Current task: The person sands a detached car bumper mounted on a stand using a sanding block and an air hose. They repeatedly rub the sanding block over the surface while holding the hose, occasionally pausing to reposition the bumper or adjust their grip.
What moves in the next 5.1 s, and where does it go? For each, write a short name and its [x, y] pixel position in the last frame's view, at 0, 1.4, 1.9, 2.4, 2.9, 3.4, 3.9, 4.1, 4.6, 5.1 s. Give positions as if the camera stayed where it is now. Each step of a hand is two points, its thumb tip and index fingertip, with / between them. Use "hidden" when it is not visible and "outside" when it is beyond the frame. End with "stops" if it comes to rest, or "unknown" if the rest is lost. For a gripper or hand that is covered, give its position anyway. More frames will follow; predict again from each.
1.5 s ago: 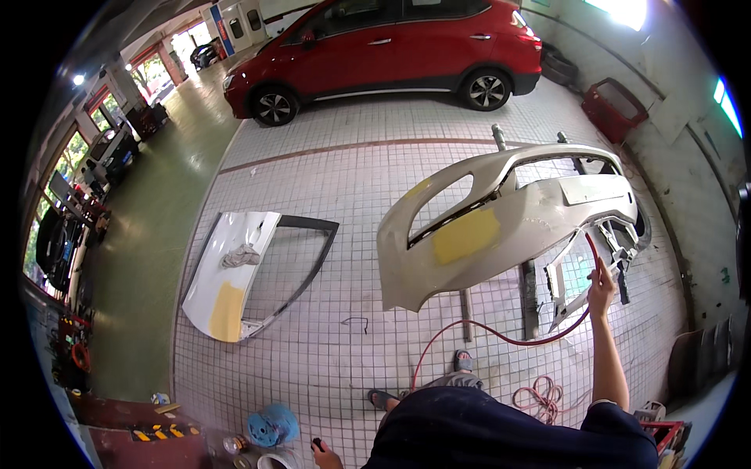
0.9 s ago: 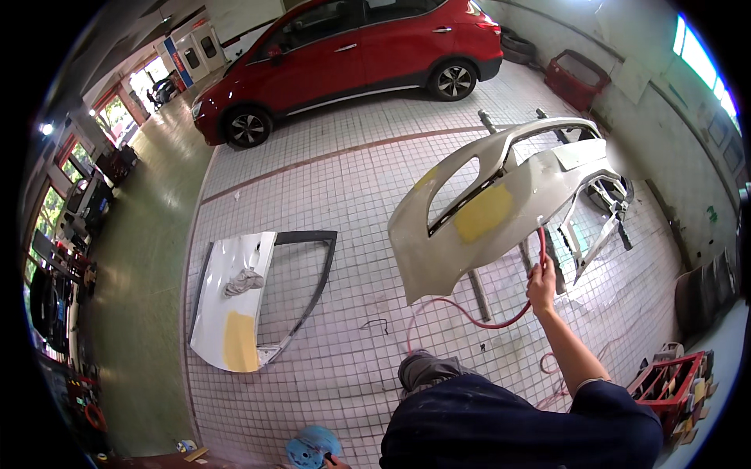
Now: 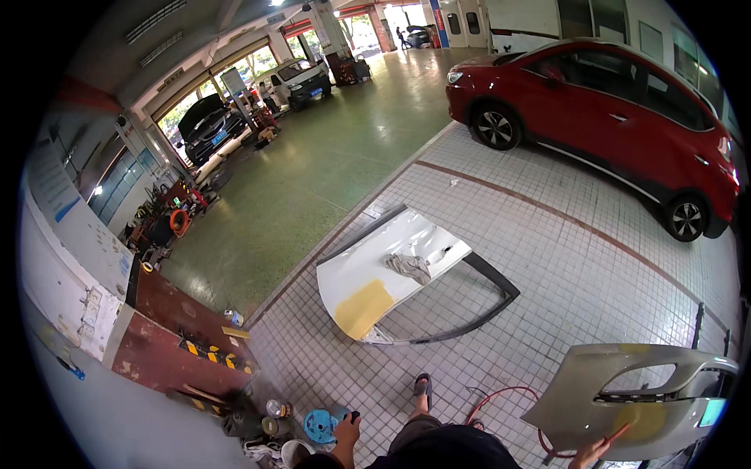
black sanding block: [354, 417] [446, 275] [450, 263] [539, 234] [631, 249] [688, 284] [695, 328] [691, 338] [695, 333] [650, 404]
red hose with nozzle: [611, 439] outside outside [486, 428] [606, 371] [662, 346] [680, 356] [682, 366] [697, 362] [709, 397]
left hand: [360, 416]/[350, 410] [454, 274]/[457, 269] [458, 267]/[457, 262] [550, 235]/[550, 234] [642, 243]/[641, 251] [691, 279]/[701, 280] [687, 324]/[705, 328] [694, 323]/[702, 330] [703, 354]/[689, 360] [704, 390]/[705, 391]
right hand: [606, 424]/[608, 422] outside outside [488, 414]/[485, 416] [598, 361]/[598, 370] [662, 313]/[665, 328] [685, 310]/[686, 339] [691, 322]/[685, 348] [699, 315]/[693, 344] [654, 390]/[646, 414]

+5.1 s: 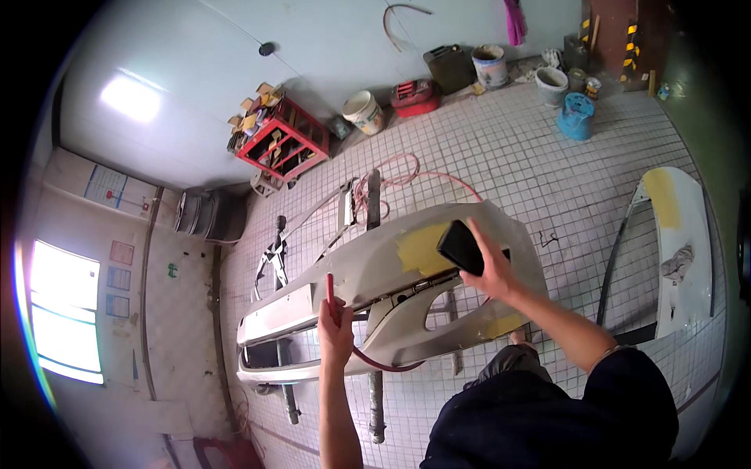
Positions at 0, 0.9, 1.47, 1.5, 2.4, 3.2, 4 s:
black sanding block: [461, 247] [438, 258] [441, 249] [441, 248] [412, 242] [374, 240] [363, 231]
red hose with nozzle: [332, 300] [357, 292] [363, 310] [362, 316] [329, 329] [311, 326] [314, 297]
silver car bumper: [387, 293] [392, 306] [366, 309] [364, 311] [340, 309] [349, 291] [345, 284]
left hand: [349, 307]/[345, 307] [360, 307]/[353, 302] [366, 319]/[360, 316] [367, 324]/[360, 322] [338, 337]/[331, 335] [319, 329]/[315, 330] [320, 301]/[324, 303]
right hand: [460, 274]/[465, 226] [450, 275]/[428, 257] [457, 272]/[428, 248] [458, 272]/[428, 247] [436, 259]/[397, 239] [392, 256]/[361, 241] [385, 247]/[350, 232]

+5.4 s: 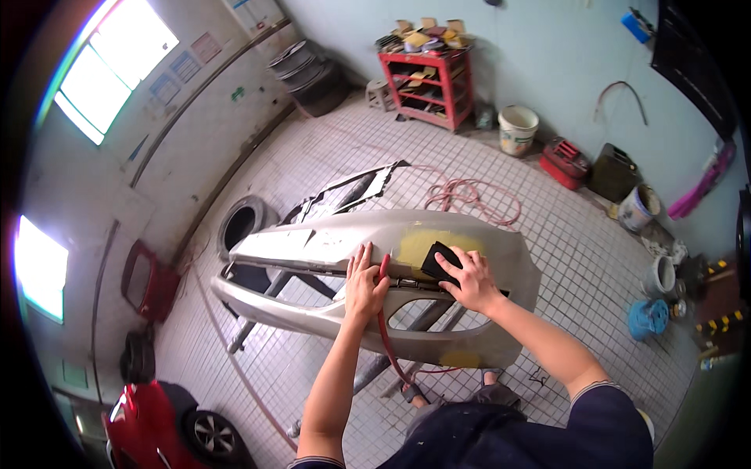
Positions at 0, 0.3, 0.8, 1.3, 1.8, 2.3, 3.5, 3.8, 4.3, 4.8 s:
black sanding block: [442, 263] [435, 252] [453, 256] [453, 251] [437, 250] [446, 260] [415, 224] [436, 243] [419, 226] [412, 216]
red hose with nozzle: [384, 271] [384, 273] [397, 268] [404, 262] [385, 264] [390, 268] [393, 263] stops
silver car bumper: [375, 279] [384, 283] [359, 275] [346, 281] [360, 278] [374, 282] [382, 277] stops
left hand: [388, 281]/[383, 275] [387, 283]/[382, 280] [400, 276]/[392, 276] [406, 269]/[401, 263] [391, 272]/[382, 268] [396, 277]/[388, 271] [400, 272]/[392, 269] stops
right hand: [442, 285]/[437, 258] [442, 270]/[427, 249] [462, 273]/[445, 251] [457, 268]/[444, 243] [441, 270]/[426, 245] [448, 275]/[429, 254] [418, 237]/[407, 215] [441, 260]/[424, 239] [421, 242]/[409, 220] [414, 232]/[403, 211]

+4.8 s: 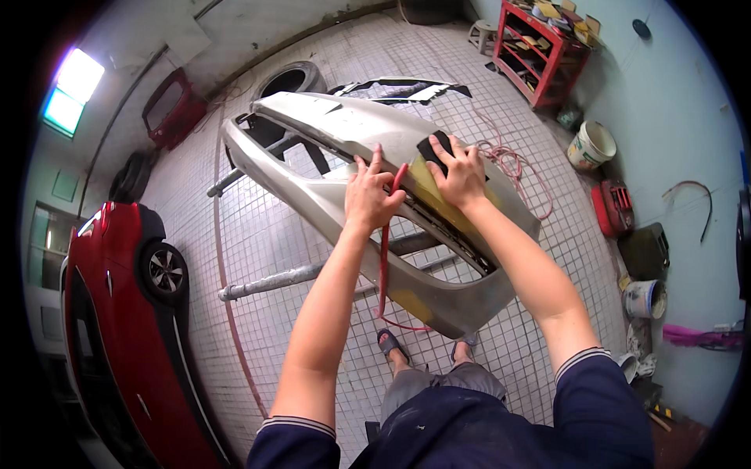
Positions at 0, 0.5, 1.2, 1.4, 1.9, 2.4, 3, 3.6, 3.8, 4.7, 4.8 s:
black sanding block: [437, 150] [440, 154] [447, 212] [443, 152] [439, 148] [441, 145] [435, 165] [426, 191] [431, 163] [432, 145] [425, 144]
silver car bumper: [375, 190] [376, 192] [365, 193] [372, 186] [372, 188] [374, 187] [384, 195] [378, 197] [382, 195] [393, 192] [393, 193]
right hand: [430, 167]/[431, 140] [436, 170]/[436, 143] [445, 233]/[435, 205] [436, 166]/[436, 140] [432, 163]/[433, 137] [435, 161]/[437, 136] [431, 184]/[432, 154] [422, 210]/[418, 182] [427, 180]/[423, 153] [423, 162]/[423, 138] [417, 162]/[419, 137]

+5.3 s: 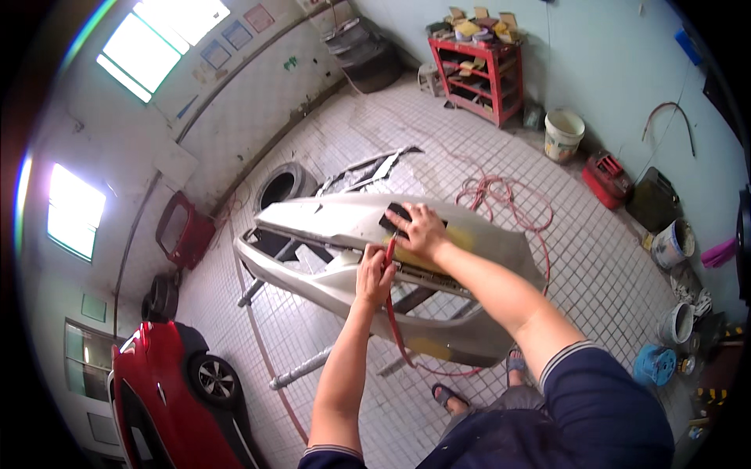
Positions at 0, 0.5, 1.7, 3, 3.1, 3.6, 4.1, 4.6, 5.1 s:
black sanding block: [398, 219] [428, 251] [423, 231] [448, 241] [460, 250] [449, 231] [447, 215] [455, 245] [452, 235]
red hose with nozzle: [388, 256] [368, 281] [374, 272] stops
silver car bumper: [385, 260] [369, 262] [361, 257] [367, 259] [368, 256] stops
left hand: [393, 267]/[388, 260] [372, 291]/[368, 271] [378, 284]/[371, 268] [377, 289]/[373, 286] stops
right hand: [394, 238]/[387, 213] [427, 271]/[418, 247] [427, 247]/[411, 229] [447, 258]/[436, 236] [462, 266]/[448, 245] [447, 246]/[443, 221] [443, 230]/[444, 206] [450, 260]/[447, 235] [450, 249]/[446, 225]

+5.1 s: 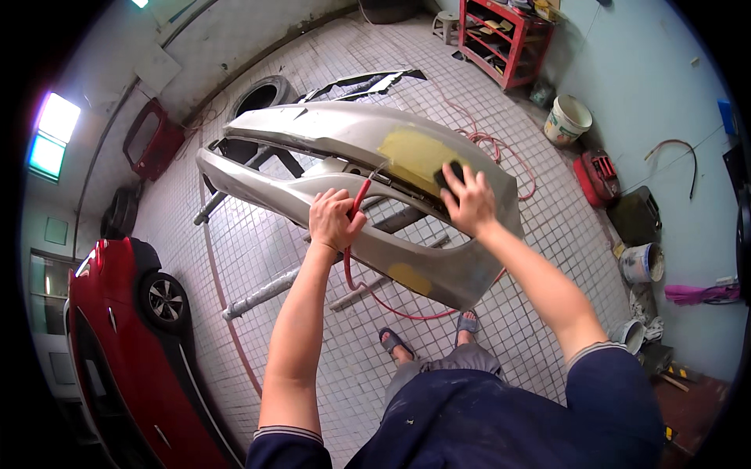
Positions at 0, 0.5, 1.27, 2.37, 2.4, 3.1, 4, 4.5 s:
black sanding block: [449, 177] [452, 157] [451, 175] [398, 142] [398, 146] [407, 121] [415, 122] [403, 129]
silver car bumper: [359, 179] [377, 176] [379, 176] [366, 174] [367, 174] [364, 172] [367, 170] [373, 172]
right hand: [444, 191]/[445, 164] [443, 169]/[450, 145] [441, 193]/[448, 167] [396, 158]/[396, 135] [393, 164]/[393, 140] [402, 137]/[404, 115] [411, 138]/[409, 116] [401, 145]/[397, 121]

